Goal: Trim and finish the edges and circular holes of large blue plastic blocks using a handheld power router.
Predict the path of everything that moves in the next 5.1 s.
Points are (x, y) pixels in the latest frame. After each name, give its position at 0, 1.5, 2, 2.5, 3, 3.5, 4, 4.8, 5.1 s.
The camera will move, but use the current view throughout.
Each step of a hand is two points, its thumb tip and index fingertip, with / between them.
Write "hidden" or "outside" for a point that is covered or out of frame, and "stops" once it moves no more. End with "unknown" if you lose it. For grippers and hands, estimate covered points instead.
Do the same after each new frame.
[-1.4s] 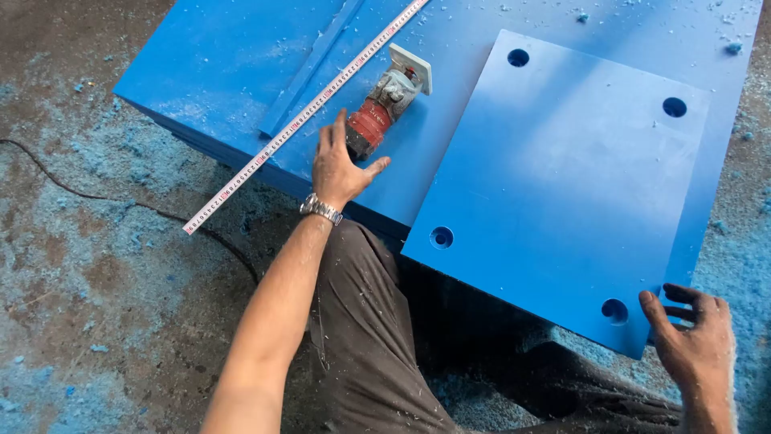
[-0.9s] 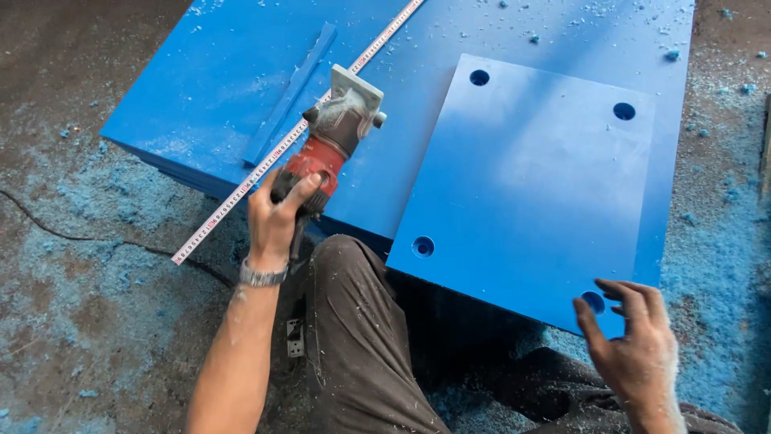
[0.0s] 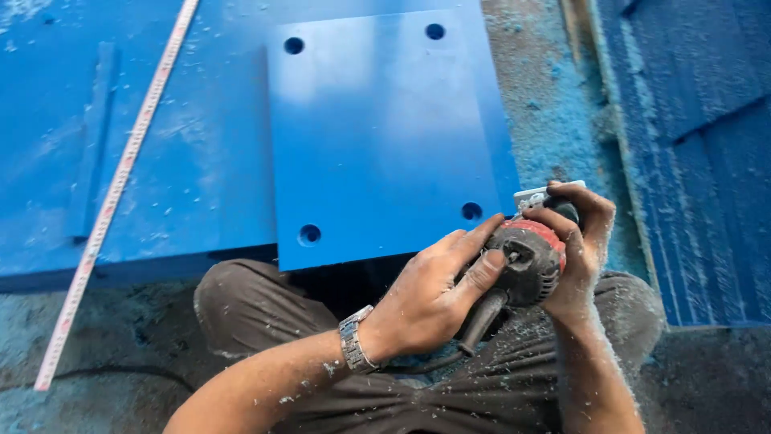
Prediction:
red and grey corded trim router: (532, 247) (663, 282) (594, 311) (633, 267) (657, 254) (594, 258) (591, 258) stops
blue plastic plate with four holes: (379, 135) (379, 135) (379, 135) (379, 135) (379, 135) (379, 135) (422, 118) (431, 120) (435, 118)
left hand: (498, 261)/(498, 215) outside (548, 362)/(541, 323) (646, 305)/(681, 234) (676, 296)/(703, 215) (507, 253)/(496, 220) (516, 292)/(503, 230) (517, 290)/(497, 234) (516, 290)/(497, 236)
right hand: (508, 233)/(531, 208) (676, 300)/(691, 284) (548, 302)/(587, 276) (634, 259)/(626, 238) (631, 235)/(618, 220) (558, 255)/(593, 237) (558, 253)/(599, 235) (553, 251)/(597, 232) (550, 253)/(597, 232)

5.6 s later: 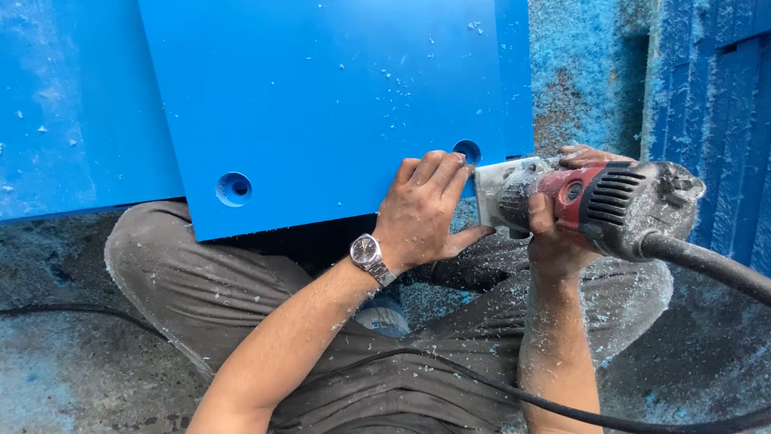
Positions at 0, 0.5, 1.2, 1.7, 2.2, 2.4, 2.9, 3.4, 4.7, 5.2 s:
red and grey corded trim router: (583, 203) (589, 199) (579, 208) (579, 202) (580, 194) (582, 188) (583, 176) (584, 153) (590, 116) (589, 97)
blue plastic plate with four holes: (330, 53) (325, 50) (323, 58) (320, 58) (318, 53) (316, 51) (322, 51) (320, 46) (315, 42) (305, 40)
left hand: (484, 233)/(464, 165) (486, 230)/(462, 168) (479, 238)/(456, 181) (477, 236)/(455, 183) (475, 235)/(456, 180) (476, 234)/(456, 181) (475, 232)/(457, 181) (469, 232)/(458, 178) (469, 237)/(461, 182) (470, 237)/(460, 185)
right hand: (533, 193)/(603, 165) (536, 190)/(596, 162) (530, 199)/(570, 169) (530, 192)/(579, 168) (531, 184)/(577, 159) (532, 177)/(579, 157) (533, 168)/(581, 146) (536, 147)/(586, 125) (536, 104)/(602, 83) (535, 88)/(602, 62)

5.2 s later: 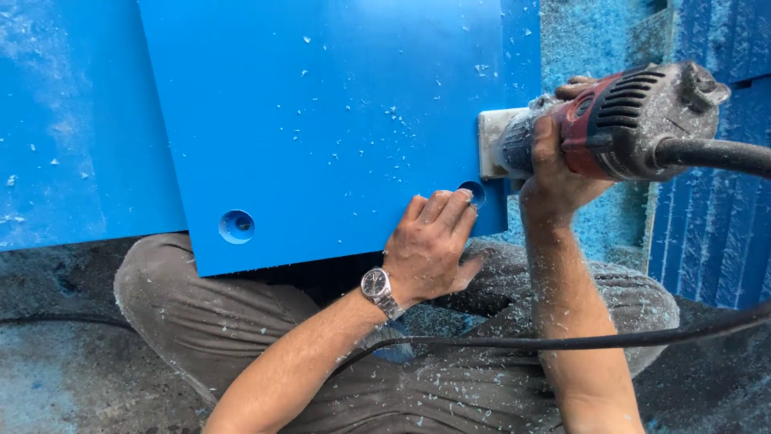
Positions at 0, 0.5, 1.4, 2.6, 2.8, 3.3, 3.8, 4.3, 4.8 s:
red and grey corded trim router: (593, 130) (599, 123) (566, 188) (557, 121) (556, 118) (558, 112) (560, 103) (564, 90) (564, 77)
blue plastic plate with four holes: (331, 82) (334, 80) (320, 87) (317, 81) stops
left hand: (476, 261)/(467, 210) (475, 245)/(472, 208) (371, 77)/(343, 32) (383, 84)/(349, 17) (384, 86)/(349, 16) (388, 93)/(351, 18) stops
right hand: (540, 121)/(604, 98) (543, 117)/(597, 87) (522, 175)/(562, 158) (510, 113)/(554, 93) (510, 111)/(554, 89) (512, 107)/(559, 84) (516, 95)/(573, 76) (519, 87)/(582, 65) (521, 75)/(584, 54)

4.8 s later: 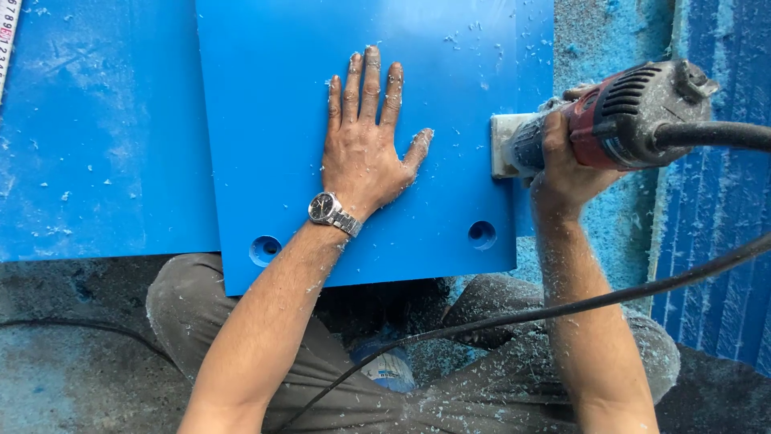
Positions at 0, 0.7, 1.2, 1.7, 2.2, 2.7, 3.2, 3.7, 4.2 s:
red and grey corded trim router: (594, 125) (596, 114) (601, 102) (605, 89) (607, 78) (610, 61) (615, 45) (617, 32) (617, 21)
right hand: (551, 121)/(613, 106) (553, 110)/(614, 92) (557, 100)/(626, 82) (558, 89)/(636, 74) (561, 79)/(638, 62) (562, 64)/(624, 43) (565, 47)/(622, 28) (563, 37)/(607, 17) (567, 26)/(622, 9)

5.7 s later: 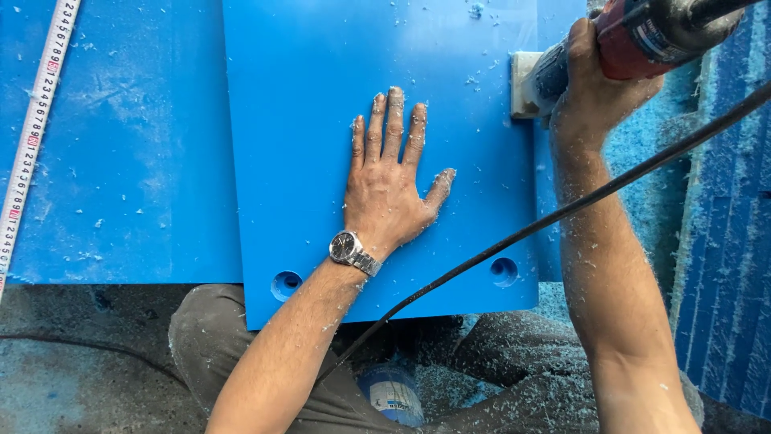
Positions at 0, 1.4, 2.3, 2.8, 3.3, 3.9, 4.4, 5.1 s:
red and grey corded trim router: (620, 42) (615, 59) (595, 255) (600, 199) (614, 147) (619, 125) (617, 119) (621, 110)
blue plastic plate with four holes: (382, 147) (386, 141) (380, 176) (377, 181) (379, 189) (382, 185) (380, 186) (383, 194)
left hand: (450, 174)/(420, 104) (445, 146)/(424, 84) (475, 36)/outside (477, 44)/outside (480, 47)/outside (485, 47)/(461, 2) stops
right hand: (573, 43)/(641, 33) (574, 59)/(623, 46) (550, 241)/(598, 223) (559, 189)/(616, 171) (568, 139)/(645, 126) (574, 119)/(642, 109) (572, 112)/(637, 100) (578, 105)/(639, 91)

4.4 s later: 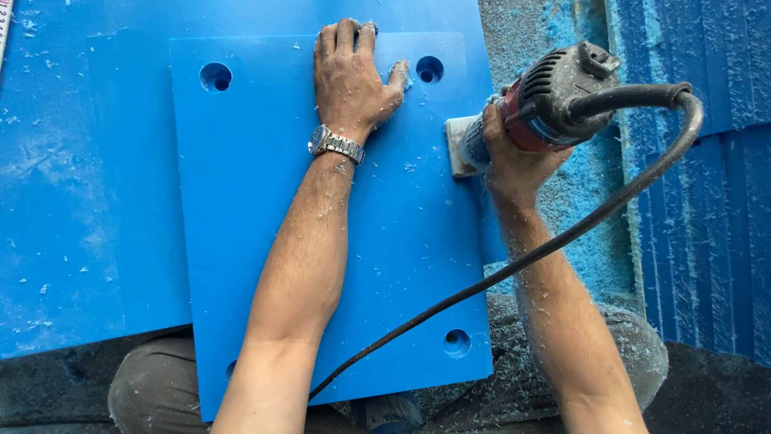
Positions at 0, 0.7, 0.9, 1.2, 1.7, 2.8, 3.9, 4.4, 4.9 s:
red and grey corded trim router: (530, 115) (533, 105) (536, 99) (537, 91) (540, 78) (545, 50) (546, 19) (547, 5) outside
blue plastic plate with four holes: (328, 212) (332, 219) (333, 218) (334, 220) (334, 222) (336, 225) (336, 228) stops
right hand: (489, 114)/(544, 93) (494, 106)/(545, 85) (493, 104)/(551, 82) (496, 94)/(553, 76) (499, 86)/(556, 68) (499, 58)/(544, 36) (502, 24)/(546, 4) (504, 11)/outside outside

